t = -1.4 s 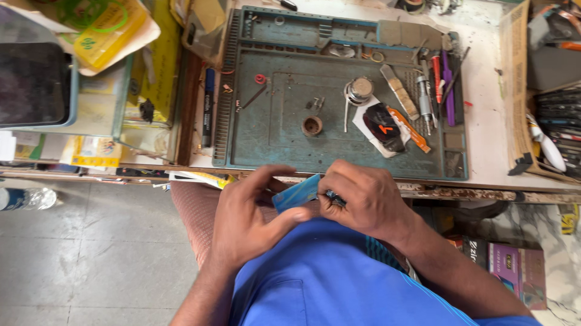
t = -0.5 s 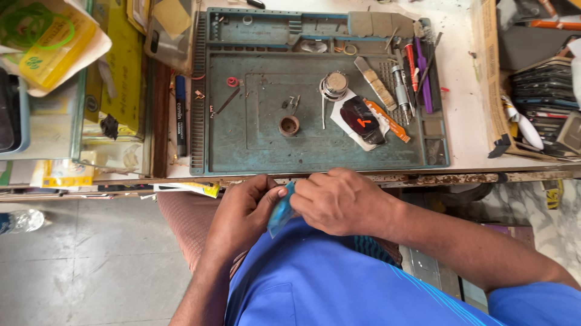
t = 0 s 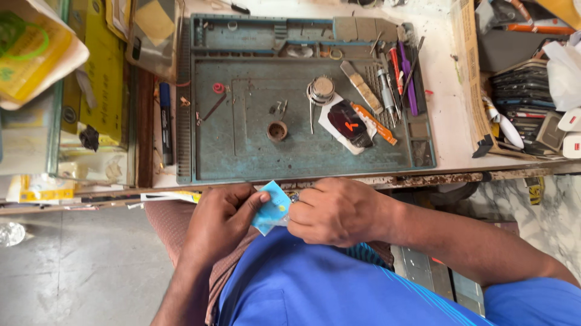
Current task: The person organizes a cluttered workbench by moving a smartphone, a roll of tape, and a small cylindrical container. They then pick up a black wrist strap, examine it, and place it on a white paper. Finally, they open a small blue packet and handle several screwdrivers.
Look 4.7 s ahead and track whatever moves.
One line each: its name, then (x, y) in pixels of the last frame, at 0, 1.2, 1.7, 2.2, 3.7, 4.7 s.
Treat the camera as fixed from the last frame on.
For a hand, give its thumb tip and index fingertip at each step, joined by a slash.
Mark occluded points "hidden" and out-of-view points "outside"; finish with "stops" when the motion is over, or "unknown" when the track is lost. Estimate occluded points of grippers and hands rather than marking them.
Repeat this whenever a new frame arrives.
small blue plastic packet: (271, 207) (268, 210) (279, 244) (280, 234) (278, 224) (287, 254)
left hand: (267, 194)/(251, 213) (262, 206)/(267, 189) (295, 237)/(301, 222) (280, 220)/(273, 219) (284, 228)/(282, 223) (282, 239)/(291, 235)
right hand: (302, 230)/(315, 222) (300, 223)/(293, 216) (311, 242)/(306, 238) (310, 224)/(300, 213) (309, 224)/(303, 221) (306, 246)/(298, 240)

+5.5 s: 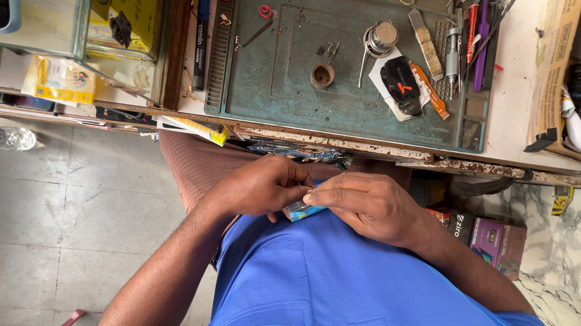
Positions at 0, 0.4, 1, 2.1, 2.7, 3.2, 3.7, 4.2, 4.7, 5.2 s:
right hand: (323, 208)/(309, 198) (325, 204)/(306, 192) (329, 196)/(318, 188) (326, 195)/(322, 179) (336, 194)/(332, 184) (330, 192)/(326, 182) (327, 196)/(322, 185) (330, 195)/(325, 185) (325, 198)/(324, 186) (325, 203)/(321, 192)

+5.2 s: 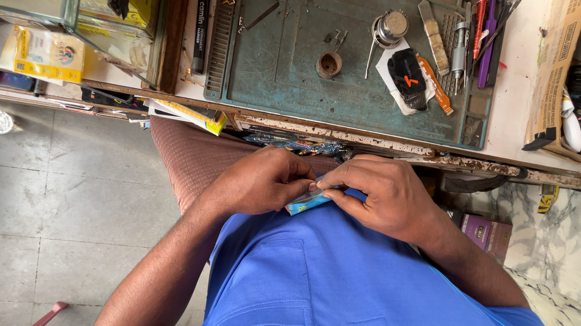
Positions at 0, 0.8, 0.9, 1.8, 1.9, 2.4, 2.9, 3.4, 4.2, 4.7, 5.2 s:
small blue plastic packet: (309, 200) (306, 201) (305, 201) (327, 171) (328, 166) (329, 171) (340, 199) (335, 192) (317, 183) (319, 180) (314, 171)
left hand: (310, 187)/(311, 185) (309, 182)/(314, 186) (310, 182)/(313, 187) (307, 166)/(307, 164) (306, 166)/(305, 164) (325, 213)/(317, 178) (302, 207)/(295, 201) (298, 201)/(294, 192) (311, 198)/(298, 184) (307, 180)/(309, 170) (295, 166)/(307, 152)
right hand: (328, 196)/(325, 185) (323, 195)/(319, 183) (321, 197)/(319, 182) (336, 191)/(341, 181) (338, 186)/(339, 176) (354, 192)/(355, 182) (361, 215)/(366, 205) (352, 209)/(361, 198) (335, 198)/(329, 178) (331, 177)/(327, 168) (334, 172)/(328, 160)

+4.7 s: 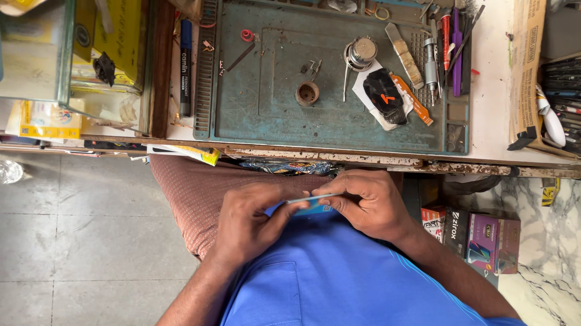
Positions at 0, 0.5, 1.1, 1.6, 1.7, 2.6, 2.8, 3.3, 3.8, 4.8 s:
small blue plastic packet: (311, 203) (305, 195) (343, 175) (375, 176) (370, 178) hidden hidden hidden hidden hidden
worn wooden drawer: (320, 157) (320, 157) (320, 157) (313, 160) (312, 162) (312, 179) (312, 171) (320, 158) stops
bunch of screwdrivers and hand tools: (444, 56) (444, 56) (444, 56) (444, 56) (444, 56) (444, 56) (444, 56) (444, 56) (453, 36) (460, 33)
left hand: (300, 204)/(301, 194) (286, 193)/(297, 178) (304, 190)/(309, 169) (329, 193)/(332, 165) (330, 192)/(332, 168) (307, 199)/(304, 193) (309, 184)/(305, 180) (311, 169)/(307, 163) (283, 180)/(285, 168) (274, 187)/(277, 177)
right hand: (323, 199)/(318, 190) (325, 193)/(318, 183) (364, 178)/(365, 170) (394, 182)/(399, 174) (388, 185)/(394, 177) (371, 192)/(399, 159) (367, 178)/(407, 147) (431, 77)/(467, 58) (432, 57)/(460, 57) (448, 52)/(465, 48)

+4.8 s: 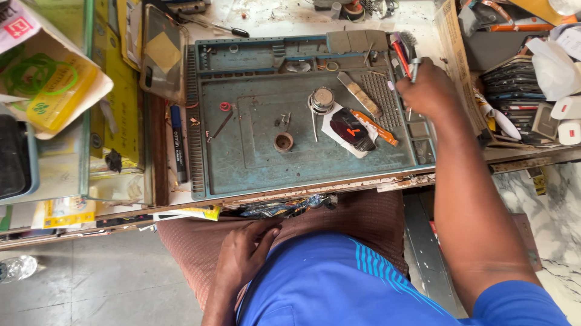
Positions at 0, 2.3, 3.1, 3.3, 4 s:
bunch of screwdrivers and hand tools: (406, 65) (432, 92) stops
left hand: (275, 230)/(276, 220) (303, 40)/(305, 29) (216, 1)/outside (208, 2)/outside (311, 88)/(295, 57)
right hand: (401, 81)/(414, 75) (415, 108)/(414, 99) (415, 107)/(415, 97) (417, 107)/(415, 97) (420, 108)/(419, 97)

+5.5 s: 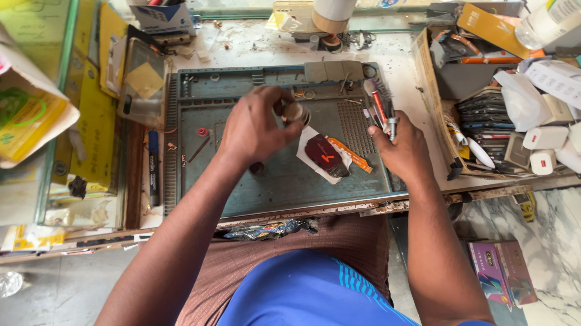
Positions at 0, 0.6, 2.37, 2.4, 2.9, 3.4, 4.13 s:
bunch of screwdrivers and hand tools: (383, 113) (378, 116) (352, 155) (352, 155) (352, 155) (352, 155) (369, 133)
silver solder wire spool: (293, 114) (283, 95) (253, 109) (247, 110) (234, 123) (254, 134) (276, 142)
small brown cylindrical container: (257, 168) (257, 168) (257, 168) (257, 168) (275, 156) (413, 95) (409, 99)
left hand: (295, 122)/(285, 103) (281, 92)/(279, 92) (258, 117)/(241, 103) (252, 116)/(234, 103) (240, 131)/(222, 116) (256, 143)/(246, 126) (280, 151)/(270, 133)

